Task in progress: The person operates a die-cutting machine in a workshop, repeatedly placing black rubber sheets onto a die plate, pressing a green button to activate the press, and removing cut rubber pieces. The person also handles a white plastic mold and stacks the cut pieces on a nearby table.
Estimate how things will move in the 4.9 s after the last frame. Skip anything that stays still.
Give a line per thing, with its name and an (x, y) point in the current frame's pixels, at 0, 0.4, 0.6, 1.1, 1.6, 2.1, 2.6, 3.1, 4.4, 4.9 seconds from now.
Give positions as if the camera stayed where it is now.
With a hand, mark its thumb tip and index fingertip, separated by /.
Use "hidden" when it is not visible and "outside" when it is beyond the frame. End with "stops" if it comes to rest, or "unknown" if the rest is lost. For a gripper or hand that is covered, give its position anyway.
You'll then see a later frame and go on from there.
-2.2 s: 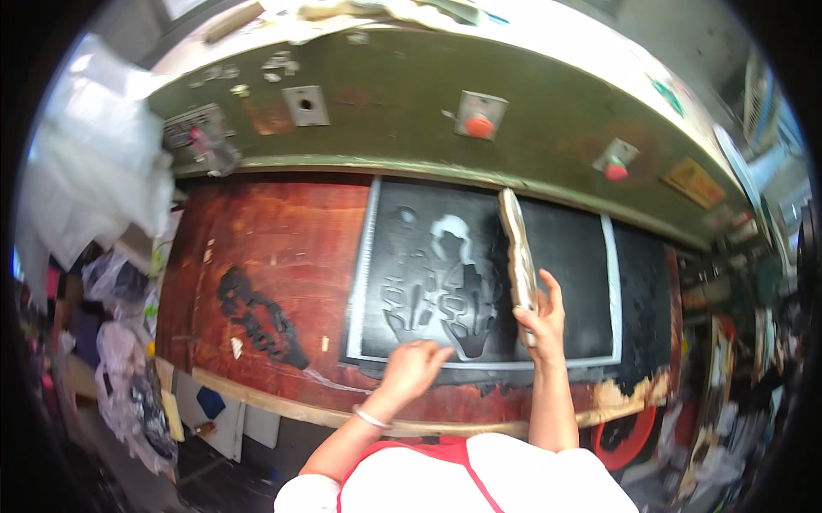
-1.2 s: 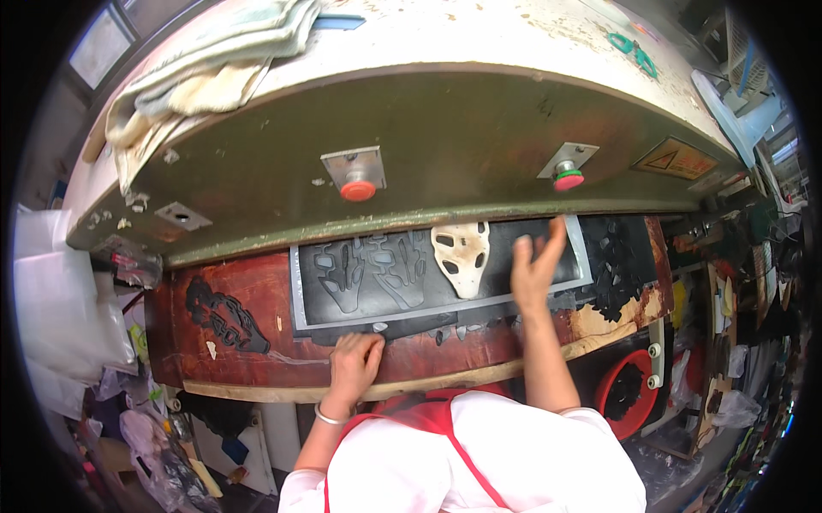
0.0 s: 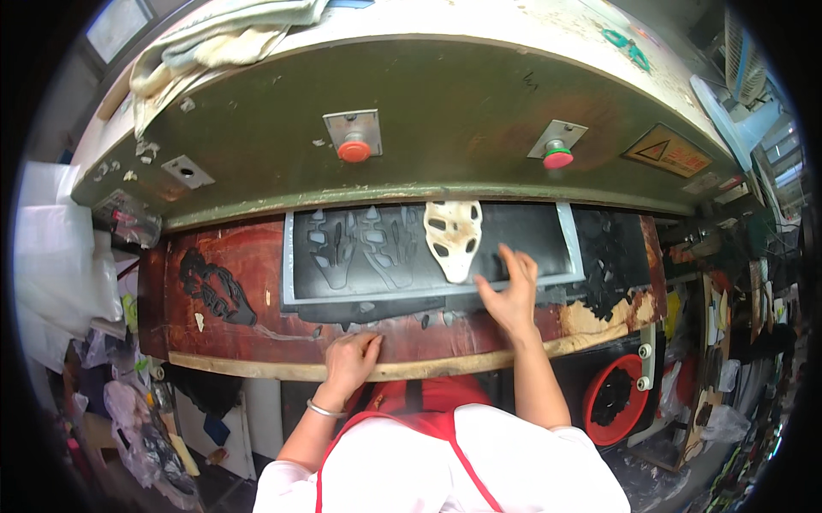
white sole-shaped cutting die: (453, 231) (473, 269) (483, 277) (534, 260) (510, 259) (510, 259) hidden hidden (547, 308) (604, 316)
black rubber sheet: (430, 250) (430, 250) (430, 250) (430, 250) (430, 250) (430, 250) (430, 250) (430, 250) (448, 296) (441, 287)
red wooden sliding press table: (411, 295) (377, 316) (377, 316) (377, 316) (419, 316) (426, 316) (376, 278) (374, 208) (406, 278) (406, 278)
left hand: (379, 337)/(375, 336) (420, 350)/(418, 339) (457, 351)/(443, 349) (468, 364)/(472, 339) (443, 372)/(448, 357) (386, 345)/(386, 339) (398, 306)/(395, 304) (424, 297)/(417, 291) (473, 365)/(466, 364) (470, 370)/(474, 358)
right hand: (481, 284)/(496, 256) (465, 339)/(498, 282) (482, 342)/(511, 282) (511, 322)/(551, 279) (540, 313)/(566, 292) (546, 173)/(603, 163) (524, 260)/(551, 247) (511, 251)/(522, 244) (545, 337)/(551, 310) (566, 346)/(602, 327)

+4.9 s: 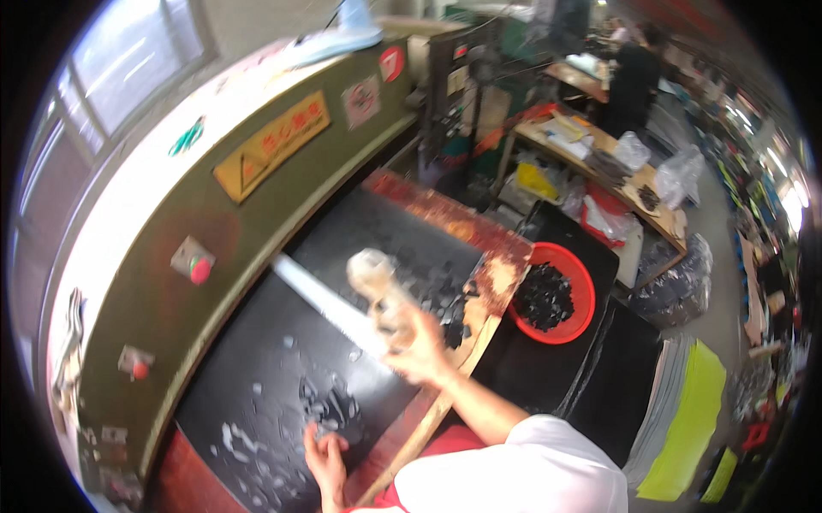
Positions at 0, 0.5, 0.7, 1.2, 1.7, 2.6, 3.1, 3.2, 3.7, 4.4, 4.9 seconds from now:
white sole-shaped cutting die: (387, 301) (416, 324) stops
black rubber sheet: (285, 391) (285, 391) (285, 391) (282, 411) (270, 423) (277, 436) (268, 455) (261, 461) (272, 432) (265, 456) (276, 444)
bunch of black cut rubber pieces: (327, 401) (320, 390) (316, 384) (168, 360) (265, 434) (124, 426) (223, 477) (235, 488) (208, 460) (91, 450) (238, 484)
left hand: (335, 436)/(329, 427) (345, 408)/(344, 400) (326, 395)/(338, 395) (102, 353)/(111, 350) (325, 464)/(315, 449) (113, 430)/(110, 422) (228, 497)/(217, 490) (264, 504)/(250, 499) (162, 461)/(167, 454) unknown
right hand: (385, 354)/(400, 308) (381, 383)/(387, 370) (340, 409)/(357, 411) (358, 416)/(366, 420) (326, 416)/(351, 445) (354, 465)/(357, 453) (341, 486)/(347, 486) (340, 484)/(345, 486) (357, 483)/(368, 478) (344, 486)/(340, 481) (342, 505)/(345, 498)

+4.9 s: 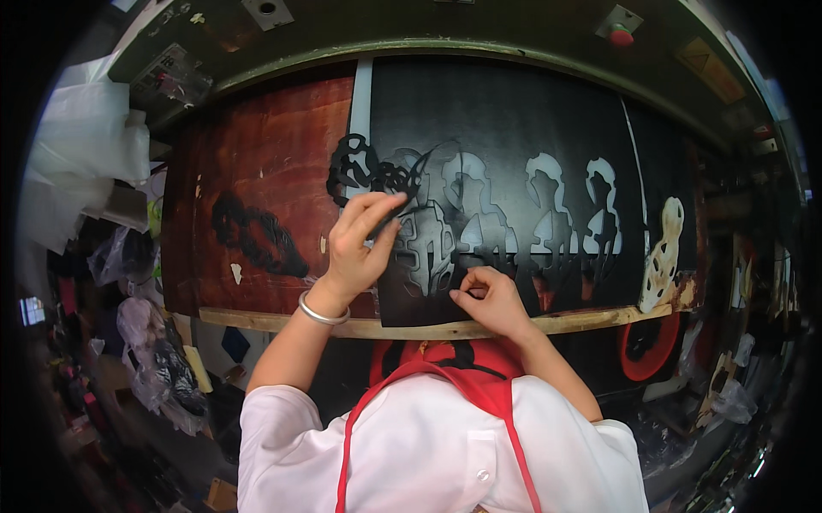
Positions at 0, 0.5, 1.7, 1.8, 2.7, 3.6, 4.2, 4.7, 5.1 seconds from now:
white sole-shaped cutting die: (664, 254) (664, 254) (664, 254) (664, 254) (664, 254) (664, 254) (672, 224) (700, 240) (688, 232)
black rubber sheet: (503, 190) (510, 186) (496, 159) (497, 158) (518, 172) (518, 191) (519, 181) (501, 181) (502, 174)
bunch of black cut rubber pieces: (379, 177) (400, 170) (161, 183) (193, 204) (256, 213) stops
left hand: (393, 231)/(401, 210) (359, 176)/(374, 171) (156, 199)/(144, 186) (220, 219)/(209, 199) (414, 206)/(414, 211) (421, 269)/(388, 238) (348, 163)/(328, 154) (337, 166)/(318, 156) (345, 168)/(325, 158)
right hand: (453, 300)/(465, 297) (448, 301)/(454, 307) (529, 272)/(525, 247) (529, 270)/(524, 247) (626, 230)/(647, 227) (648, 260)/(655, 260) (624, 256)/(659, 245) (694, 286)/(677, 246) (691, 275)/(676, 238)

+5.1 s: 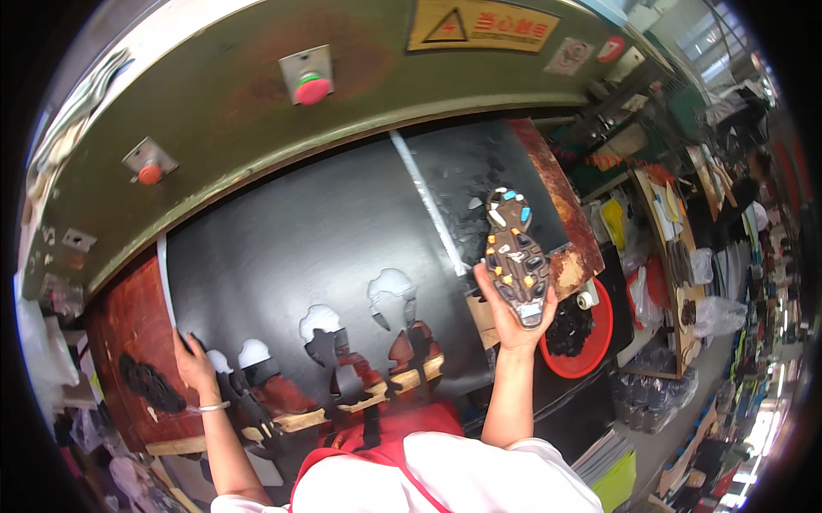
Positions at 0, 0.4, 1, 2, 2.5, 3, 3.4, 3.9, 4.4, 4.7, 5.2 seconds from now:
white sole-shaped cutting die: (516, 256) (246, 318) (177, 285) (189, 268) (195, 260) (203, 294) (218, 287) (241, 292) (228, 261) (234, 270) (242, 284)
black rubber sheet: (315, 276) (283, 300) (258, 281) (287, 229) (332, 256) (319, 281) (283, 307) (302, 304) (321, 271) (321, 271) (317, 257)
red wooden sliding press table: (321, 289) (321, 289) (321, 289) (307, 244) (290, 281) (290, 281) (290, 281) (290, 281) (323, 269) (311, 260) (307, 267)
left hand: (187, 334)/(173, 328) (217, 346)/(195, 335) (212, 328)/(192, 314) (180, 297)/(181, 302) (172, 321)/(168, 313) (209, 361)/(201, 346) (237, 366)/(223, 348) (231, 363)/(226, 349) (204, 357)/(203, 358) (185, 328)/(184, 331) (196, 342)/(197, 346)
right hand: (557, 290)/(524, 253) (367, 378)/(384, 295) (232, 317)/(229, 258) (419, 182)/(426, 191) (230, 247)/(245, 187) (220, 343)/(229, 272) (259, 336)/(265, 258) (255, 329)/(265, 273) (297, 140)/(369, 105) (303, 151)/(372, 110) (426, 224)/(433, 226)

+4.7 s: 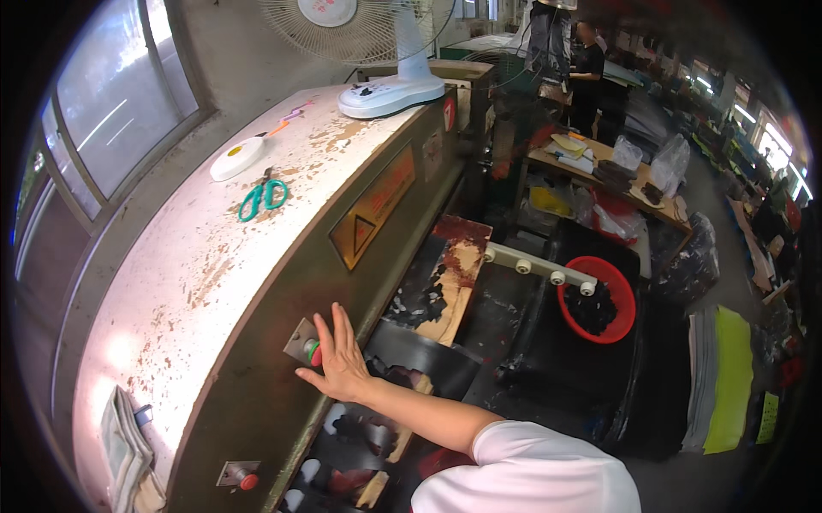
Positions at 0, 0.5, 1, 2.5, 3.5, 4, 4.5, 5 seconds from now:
white sole-shaped cutting die: (322, 463) (334, 468) (344, 473) (304, 401) (304, 401) (334, 419) (348, 431) (350, 395)
black rubber sheet: (370, 423) (367, 419) (392, 438) (358, 439) (336, 408) (374, 422) (361, 446) (361, 446)
red wooden sliding press table: (366, 423) (365, 430) (388, 465) (363, 456) (343, 414) (372, 453) stops
left hand: outside outside outside outside outside outside/(321, 512) (414, 436)/(427, 442) (389, 454)/(395, 459)
right hand: (305, 364)/(325, 311) (416, 343)/(422, 339) (383, 499)/(343, 465) (337, 374)/(333, 333) (386, 334)/(398, 328) (358, 448)/(339, 408) (396, 427)/(385, 384) (407, 398)/(399, 353)

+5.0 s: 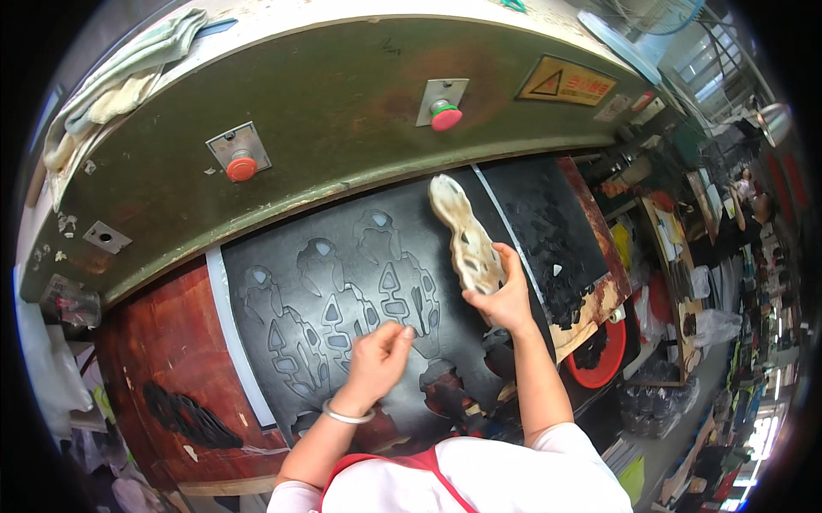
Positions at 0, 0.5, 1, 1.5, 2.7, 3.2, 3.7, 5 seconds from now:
white sole-shaped cutting die: (470, 241) (432, 176) (432, 176) (432, 176) (529, 292) (580, 290) stops
black rubber sheet: (385, 295) (370, 284) (351, 267) (369, 247) (623, 324) (623, 324) (623, 324) (449, 370)
red wooden sliding press table: (366, 314) (358, 302) (346, 277) (368, 253) (697, 335) stops
black cut rubber pieces: hidden hidden hidden hidden (460, 291) (482, 297) (475, 295) (393, 316)
left hand: (408, 333)/(404, 342) (245, 365)/(237, 358) (231, 306)/(232, 324) (227, 321)/(229, 320) (481, 337)/(473, 347) (475, 379)/(472, 337) (461, 315)/(461, 335) (355, 267)/(368, 286)
right hand: (465, 292)/(494, 246) (473, 202)/(493, 187) (414, 139)/(485, 107) (489, 216)/(492, 227) (502, 308)/(491, 277) (538, 326)/(569, 296) (467, 330)/(448, 362) (459, 396)/(474, 389)

